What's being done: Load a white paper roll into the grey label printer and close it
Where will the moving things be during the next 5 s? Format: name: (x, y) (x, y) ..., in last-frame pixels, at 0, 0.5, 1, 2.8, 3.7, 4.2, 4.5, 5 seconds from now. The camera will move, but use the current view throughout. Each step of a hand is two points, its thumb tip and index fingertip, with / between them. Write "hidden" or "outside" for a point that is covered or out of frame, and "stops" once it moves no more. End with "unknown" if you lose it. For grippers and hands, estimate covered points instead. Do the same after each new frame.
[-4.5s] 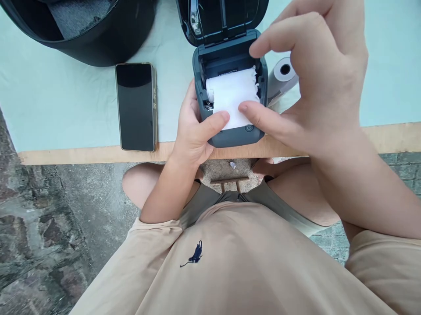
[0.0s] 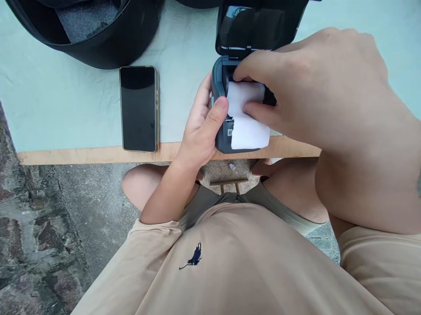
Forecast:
grey label printer: (241, 101) (239, 93) (240, 94) (240, 96) (234, 90) (230, 88) (228, 87) (232, 87)
thin white paper roll with wide black core: (247, 98) (288, 67) (340, 29) (331, 41) stops
thick white paper roll with small core: (284, 78) (284, 78) (284, 78) (271, 50) (236, 88) (231, 88) (229, 89) (234, 92)
left hand: (221, 95)/(232, 66) (210, 87)/(226, 67) (213, 84)/(227, 59) (213, 94)/(224, 68) (199, 84)/(216, 65) (226, 106)/(213, 74) (222, 113)/(210, 70) (228, 112)/(212, 69)

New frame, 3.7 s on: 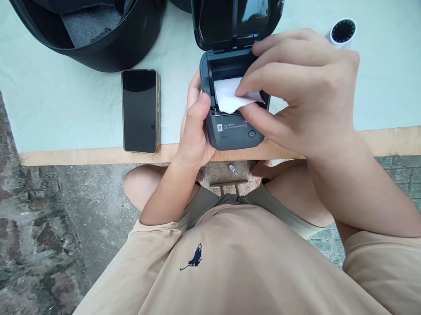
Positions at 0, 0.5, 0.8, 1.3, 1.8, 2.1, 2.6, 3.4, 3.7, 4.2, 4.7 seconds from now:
grey label printer: (234, 94) (230, 93) (229, 91) (232, 91) (237, 97) (235, 94) (243, 98) (235, 94) (234, 95) (239, 91) (240, 96)
thick white paper roll with small core: (236, 93) (231, 93) (229, 94) (234, 96) (240, 102) (237, 100) (245, 134) (240, 131) (237, 133) (240, 94) (242, 95)
left hand: (200, 89)/(217, 71) (226, 110)/(214, 78) (223, 116)/(211, 75) (229, 115)/(213, 73) (234, 127)/(219, 80) (233, 122)/(217, 78) (234, 138)/(217, 71) (189, 84)/(229, 81) (192, 82)/(227, 80) (208, 90)/(231, 77) (219, 93)/(235, 78)
right hand: (251, 105)/(242, 101) (249, 102)/(251, 57) (236, 116)/(258, 27) (239, 125)/(257, 30) unknown

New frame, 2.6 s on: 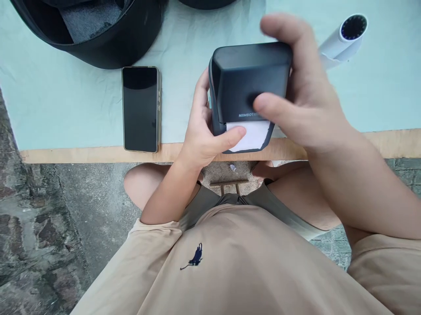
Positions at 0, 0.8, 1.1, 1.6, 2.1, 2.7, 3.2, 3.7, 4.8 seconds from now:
grey label printer: (247, 96) (239, 92) (238, 93) (244, 90) (244, 95) (240, 95) (231, 85) (230, 86) (234, 87)
thin white paper roll with wide black core: (340, 43) (340, 43) (340, 43) (340, 43) (340, 43) (340, 43) (340, 43) (340, 43) (345, 27)
thick white paper roll with small core: (249, 134) (243, 131) (240, 133) (244, 93) (246, 93) (279, 69) (362, 34) (284, 80) (284, 80)
left hand: (237, 138)/(220, 68) (191, 81)/(232, 79) (194, 79)/(231, 77) (211, 88)/(236, 74) (223, 91)/(239, 76) (217, 92)/(235, 83) (196, 81)/(228, 81) (195, 83)/(226, 81) (205, 89)/(224, 93)

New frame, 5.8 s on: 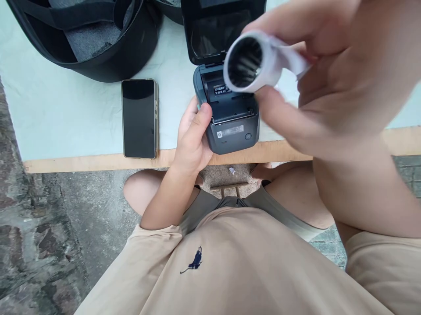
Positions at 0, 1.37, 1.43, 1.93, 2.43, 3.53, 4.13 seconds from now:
grey label printer: (227, 101) (222, 100) (222, 100) (221, 99) (230, 102) (228, 112) (229, 112)
thin white paper roll with wide black core: (260, 61) (222, 101) (222, 101) (223, 103) (232, 109) (234, 148) (238, 149)
left hand: (204, 99)/(220, 89) (213, 107)/(216, 95) (215, 109)/(215, 93) (221, 116)/(214, 96) (231, 139)/(217, 100) (218, 118)/(220, 91) (201, 112)/(217, 85)
right hand: (250, 100)/(230, 55) (226, 131)/(227, 125) (232, 123)/(229, 117) (240, 125)/(235, 81) (265, 36)/outside (231, 136)/(219, 95) (237, 134)/(227, 99)

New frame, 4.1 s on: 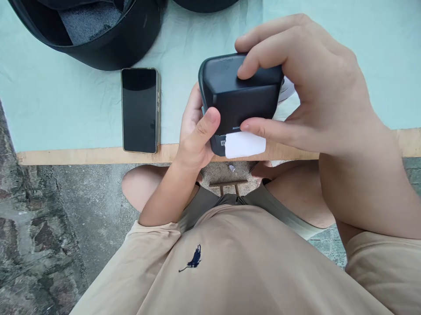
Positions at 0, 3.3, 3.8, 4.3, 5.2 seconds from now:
grey label printer: (239, 103) (237, 96) stops
thin white paper roll with wide black core: (245, 144) (401, 3) (342, 34) stops
left hand: (209, 102)/(226, 74) (184, 90)/(233, 73) (185, 89)/(233, 75) stops
right hand: (248, 128)/(238, 88) (362, 24)/outside (345, 61)/outside (257, 107)/(262, 74) (311, 54)/outside

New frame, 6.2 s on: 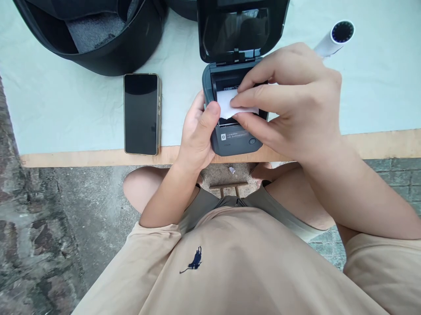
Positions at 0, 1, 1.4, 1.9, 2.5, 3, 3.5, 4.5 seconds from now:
grey label printer: (235, 103) (230, 102) (232, 102) (233, 101) (237, 101) (234, 102) (235, 104) (243, 107)
thick white paper roll with small core: (236, 102) (232, 103) (236, 103) (235, 106) (240, 111) (239, 131) (242, 141) (245, 142)
left hand: (215, 98)/(230, 88) (221, 114)/(221, 92) (233, 126)/(222, 89) (233, 124)/(223, 93) (239, 123)/(229, 92) (237, 125)/(223, 90) (228, 111)/(227, 88) (194, 89)/(232, 87)
right hand: (241, 112)/(237, 110) (240, 125)/(244, 50) (245, 124)/(244, 54) (245, 125)/(249, 44) (279, 48)/outside (257, 103)/(249, 56) (249, 124)/(249, 50) (260, 129)/(252, 37)

